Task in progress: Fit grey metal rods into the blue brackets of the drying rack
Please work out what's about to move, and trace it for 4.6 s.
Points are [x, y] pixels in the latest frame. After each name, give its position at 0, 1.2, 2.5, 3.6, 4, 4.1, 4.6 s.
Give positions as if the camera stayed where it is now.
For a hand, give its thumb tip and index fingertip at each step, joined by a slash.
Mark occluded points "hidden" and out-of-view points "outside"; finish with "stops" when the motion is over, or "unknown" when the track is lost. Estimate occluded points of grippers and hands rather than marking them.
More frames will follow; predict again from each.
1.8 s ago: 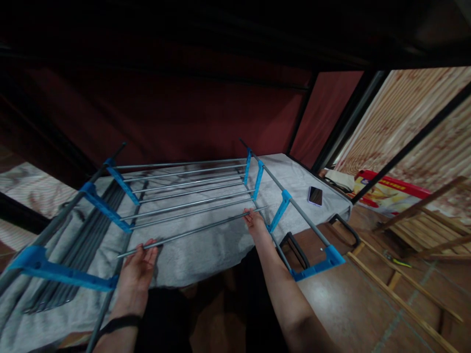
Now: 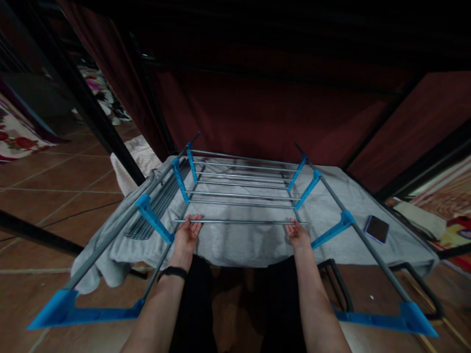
grey metal rod: [241, 222] [241, 220] [238, 219] [243, 220] [240, 208] [242, 205] [236, 174]
left hand: [191, 220]/[191, 218] [196, 222]/[194, 217] [201, 219]/[195, 221] [211, 221]/[208, 219] [232, 206]/[231, 204] [237, 202]/[236, 201] [250, 184]/[246, 171]
right hand: [294, 222]/[296, 222] [302, 220]/[300, 220] [297, 218]/[297, 219] [275, 221]/[279, 221] [275, 217]/[279, 217] [275, 215]/[279, 216] [268, 212]/[263, 214]

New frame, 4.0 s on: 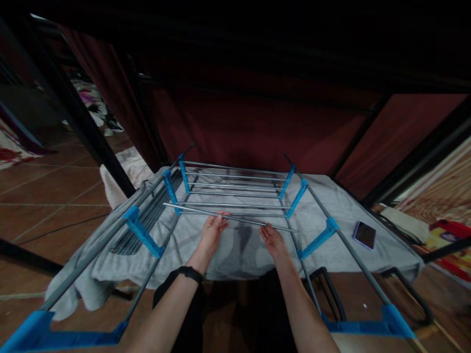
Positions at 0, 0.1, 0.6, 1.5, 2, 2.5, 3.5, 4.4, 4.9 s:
grey metal rod: [231, 218] [233, 215] [226, 185] [230, 223] [235, 223] [234, 223] [233, 222] [232, 215] [231, 217]
left hand: [223, 216]/[222, 215] [228, 212]/[227, 211] [239, 194]/[236, 181] [229, 227]/[238, 221] [208, 224]/[213, 224] [197, 228]/[204, 228] [186, 230]/[190, 224] [182, 224]/[187, 219] [218, 221]/[222, 219]
right hand: [266, 226]/[270, 226] [266, 224]/[270, 225] [258, 221]/[254, 224] [270, 219]/[269, 217] [280, 225]/[281, 223] [284, 222]/[285, 220] [283, 217]/[285, 218] [285, 210]/[287, 209] [274, 217]/[275, 217]

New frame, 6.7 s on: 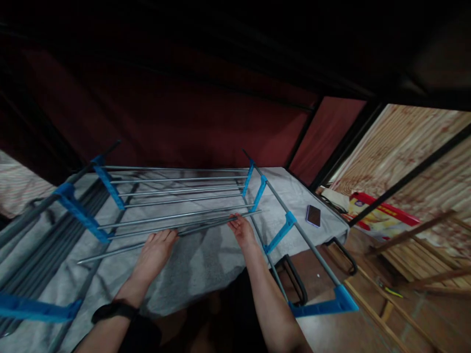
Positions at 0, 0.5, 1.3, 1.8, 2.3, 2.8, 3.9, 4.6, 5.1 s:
grey metal rod: [193, 229] [197, 232] [193, 235] [192, 232] [201, 228] [206, 227] [199, 228] stops
left hand: [177, 239]/[178, 238] [181, 242]/[175, 241] [180, 243]/[173, 245] [174, 243]/[173, 244] [142, 241]/[140, 241] [136, 240]/[132, 236] [129, 241]/[123, 237] [127, 238]/[121, 234] [123, 238]/[116, 235]
right hand: [237, 217]/[238, 216] [262, 211]/[253, 210] [260, 210]/[253, 213] [222, 220]/[224, 220] [237, 216]/[239, 219] [238, 218]/[240, 218] [236, 223]/[238, 222] stops

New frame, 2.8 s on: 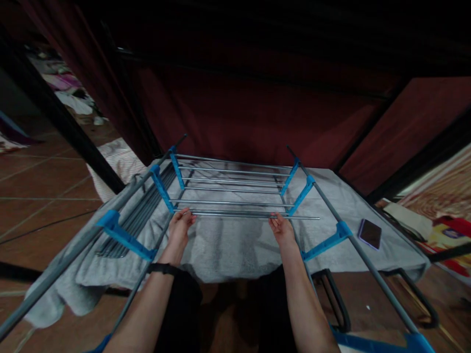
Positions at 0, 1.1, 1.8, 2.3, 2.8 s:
grey metal rod: [245, 216] [239, 215] [240, 217] [239, 217] [233, 216]
left hand: [192, 214]/[189, 210] [187, 213]/[184, 209] [186, 211]/[183, 207] [184, 210]/[180, 207] [191, 213]/[188, 209]

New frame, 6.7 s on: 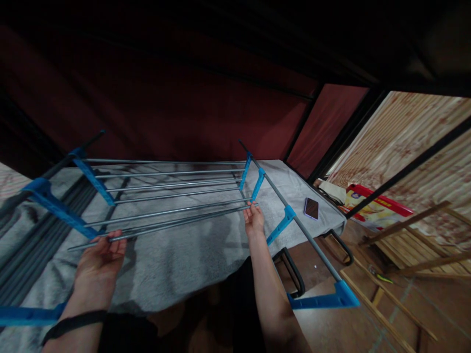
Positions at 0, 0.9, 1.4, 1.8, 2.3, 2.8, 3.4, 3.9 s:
left hand: [107, 240]/[104, 239] [106, 234]/[101, 241] [94, 240]/[96, 235] [97, 236]/[93, 243] [103, 235]/[98, 240] [101, 236]/[101, 235] [115, 235]/[113, 234] [134, 234]/[131, 232]
right hand: [251, 205]/[254, 206] [247, 216]/[249, 213] [249, 215]/[249, 213] [247, 214]/[248, 213] [238, 216]/[241, 214] [238, 214]/[241, 213] [233, 213]/[238, 212] [227, 215]/[231, 213]

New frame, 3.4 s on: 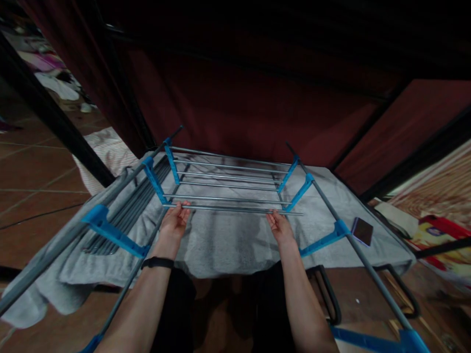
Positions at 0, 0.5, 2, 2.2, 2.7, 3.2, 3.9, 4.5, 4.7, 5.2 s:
left hand: [181, 205]/[180, 205] [192, 209]/[191, 206] [202, 208]/[203, 209] stops
right hand: [272, 211]/[277, 212] [266, 212]/[271, 211] [263, 208]/[266, 210] [264, 207]/[267, 210] [263, 208]/[265, 210] [264, 209]/[266, 208] [264, 209]/[266, 207] [264, 210]/[266, 211] stops

